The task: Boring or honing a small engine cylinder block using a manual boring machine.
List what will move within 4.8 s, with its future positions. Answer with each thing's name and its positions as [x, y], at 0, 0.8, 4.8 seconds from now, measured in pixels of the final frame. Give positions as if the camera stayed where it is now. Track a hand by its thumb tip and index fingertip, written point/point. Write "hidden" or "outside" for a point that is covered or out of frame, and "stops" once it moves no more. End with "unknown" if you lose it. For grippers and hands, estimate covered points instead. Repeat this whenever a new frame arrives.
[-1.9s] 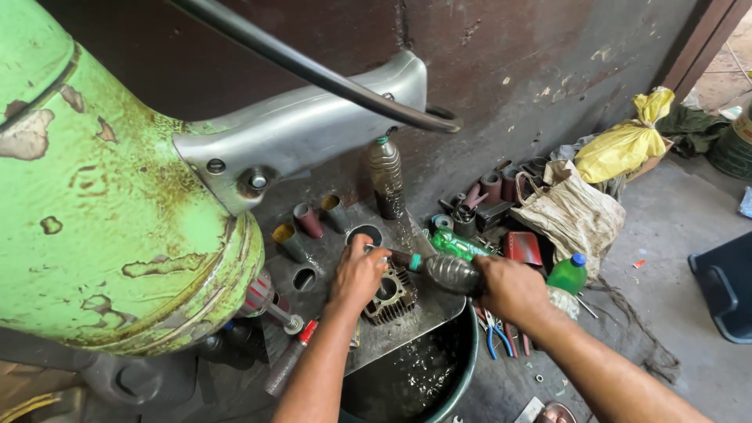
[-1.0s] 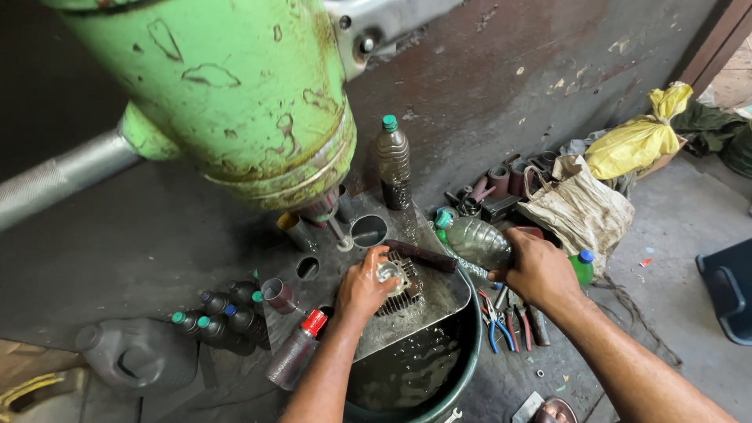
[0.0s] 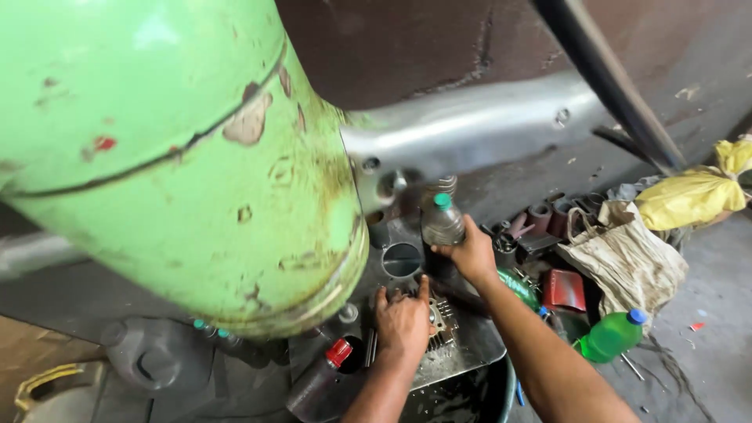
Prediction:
small metal piston: [421, 324] [430, 310] hidden
finned engine cylinder block: [437, 323] [429, 321] [465, 318]
left hand: [433, 326]/[420, 274] [418, 303]/[401, 277] [449, 294]/[442, 289]
right hand: [434, 246]/[455, 220] [434, 309]/[443, 294] unknown

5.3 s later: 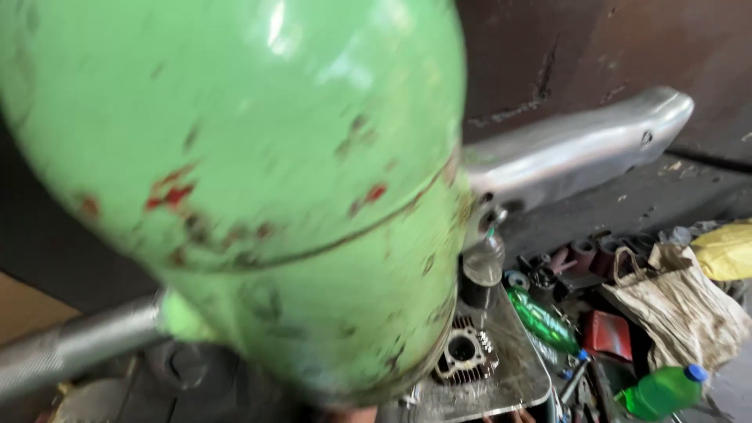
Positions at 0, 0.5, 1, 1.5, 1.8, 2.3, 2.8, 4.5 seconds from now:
red-topped cylindrical honing tool: hidden [350, 409] outside [457, 420] [476, 396] outside outside outside
left hand: [430, 354]/[424, 343] [367, 379]/[352, 365] outside outside/[475, 410] [493, 411]/[481, 367] outside/[504, 413] outside outside

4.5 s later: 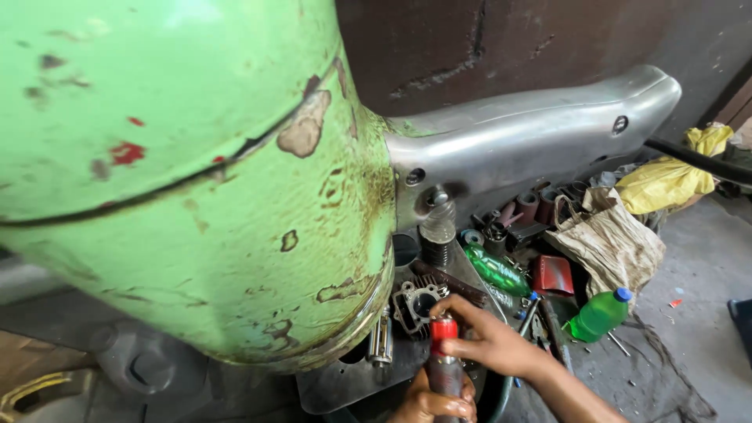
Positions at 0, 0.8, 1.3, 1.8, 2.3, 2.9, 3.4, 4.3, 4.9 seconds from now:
green honing drill machine: [200, 182] [200, 182] [200, 182] [200, 182] [200, 182] [200, 182] [200, 182] [200, 182] [270, 214]
red-topped cylindrical honing tool: [444, 364] [399, 331] [402, 336] [420, 305] [417, 312] [412, 319] [400, 336] [394, 341] [388, 345]
left hand: [462, 411]/[462, 387] [429, 343]/[401, 311] [424, 344]/[407, 315] [432, 329]/[407, 282] [436, 324]/[431, 299] [426, 336]/[417, 313] [421, 356]/[386, 306] [318, 284]/[357, 286] [320, 328]/[308, 251]
right hand: [440, 351]/[435, 313] [452, 351]/[449, 302] [483, 311]/[486, 294] [447, 313]/[446, 286] [408, 310]/[394, 283] [415, 330]/[422, 319] [413, 345]/[411, 329] [424, 314]/[418, 301] [454, 319]/[442, 295]

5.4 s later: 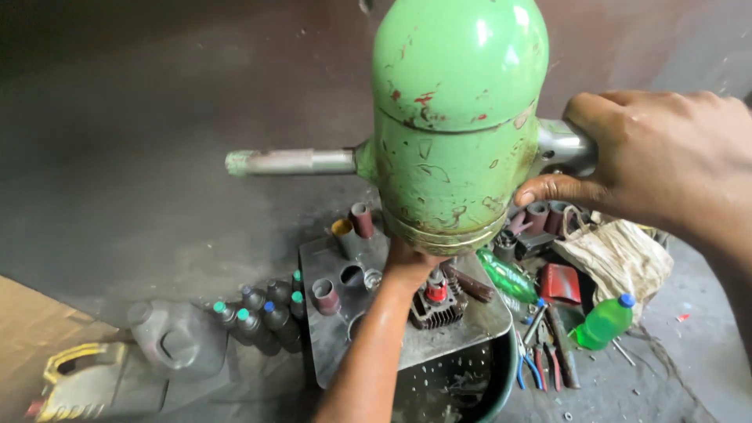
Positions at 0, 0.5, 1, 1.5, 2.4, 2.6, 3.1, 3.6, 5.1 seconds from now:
green honing drill machine: [456, 129] [367, 137] [459, 116] [471, 120] [467, 115] [466, 115] [470, 115] [468, 111] [468, 121]
clear plastic bottle with green cap: hidden hidden hidden hidden hidden hidden hidden [553, 190] [548, 232]
left hand: [466, 245]/[448, 203] [433, 224]/[419, 207] [399, 207]/[383, 172] [366, 172]/[356, 157] [363, 150]/[348, 145] [368, 149]/[349, 146] [361, 165]/[354, 157] [365, 173]/[353, 153] [361, 177]/[353, 164]
right hand: [530, 201]/[595, 146] [452, 215]/[522, 193] [534, 173]/[588, 115] [574, 134]/[576, 101] [543, 176]/[565, 87] [539, 167]/[573, 94] [484, 222]/[497, 200] [534, 209]/[564, 182] [512, 253]/[500, 235]

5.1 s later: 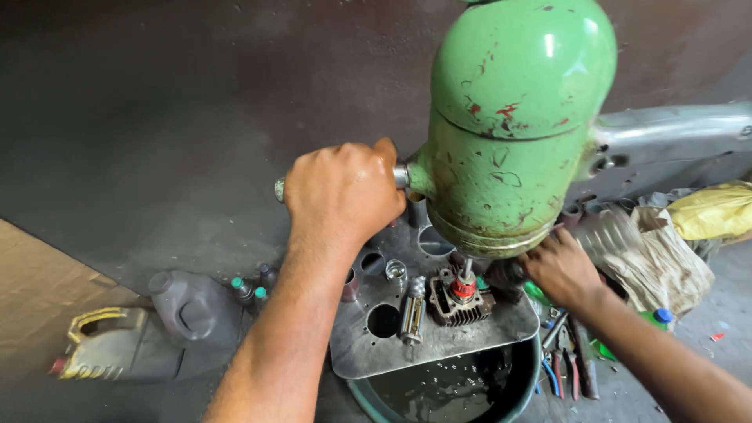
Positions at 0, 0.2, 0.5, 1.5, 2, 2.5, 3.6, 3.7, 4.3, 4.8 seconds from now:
green honing drill machine: [511, 129] [521, 130] [531, 129] [507, 123] [495, 135] [496, 138] [503, 144] [502, 146] [497, 162] [502, 185]
clear plastic bottle with green cap: [576, 247] [516, 249] [462, 251] [588, 302] [538, 236] [539, 237] hidden hidden hidden hidden
red-topped cylindrical honing tool: [463, 287] [463, 287] [463, 287] [463, 287] [463, 287] [463, 287] [458, 305] [458, 306] [462, 312] [466, 322]
left hand: [384, 183]/[376, 168] [384, 174]/[378, 166] [386, 170]/[382, 161] [389, 178]/[377, 165] [397, 190]/[378, 170] [389, 182]/[377, 170] [372, 192]/[366, 190] [374, 194]/[366, 191] [371, 205]/[365, 205] [372, 228]/[370, 228]
right hand: [535, 267]/[523, 246] [497, 234]/[484, 221] [483, 232]/[472, 222] [539, 307]/[540, 300] [523, 251]/[545, 225] [523, 251]/[542, 221] [598, 140]/[605, 125] [597, 142]/[604, 126] [615, 164]/[621, 138] [629, 189]/[629, 159]

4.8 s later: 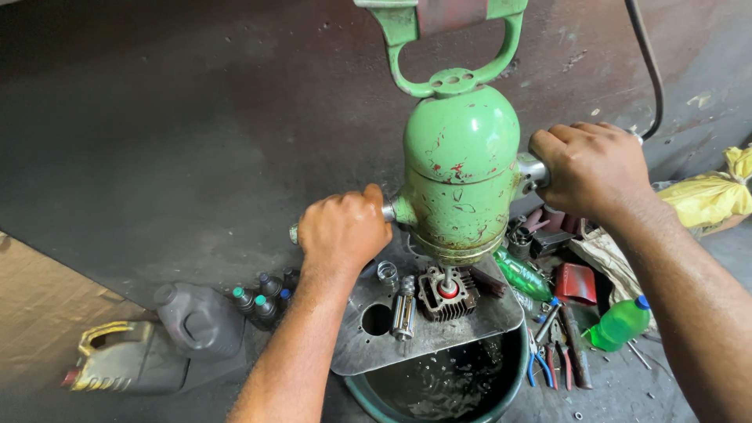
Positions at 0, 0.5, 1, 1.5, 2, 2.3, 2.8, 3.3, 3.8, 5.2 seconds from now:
green honing drill machine: [461, 176] [466, 189] [463, 173] [454, 155] [461, 141] [456, 149] [460, 162] [464, 177] [478, 192] [487, 133]
red-topped cylindrical honing tool: [447, 289] [449, 293] [448, 290] [440, 279] [441, 271] [444, 269] [446, 273] [451, 284] [457, 298] [463, 289]
left hand: [368, 211]/[367, 210] [379, 222]/[374, 219] [374, 212]/[372, 211] [369, 198]/[364, 195] [372, 186]/[364, 174] [368, 176]/[361, 169] [385, 199]/[369, 176] [381, 204]/[371, 195] [391, 232]/[388, 231] [378, 186]/[376, 174]
right hand: [552, 176]/[548, 155] [555, 188]/[549, 165] [550, 174]/[543, 147] [535, 158]/[526, 131] [544, 155]/[547, 137] [543, 171]/[547, 151] [530, 187]/[547, 162] [554, 189]/[561, 168] [563, 186]/[553, 163] [593, 140]/[593, 119]

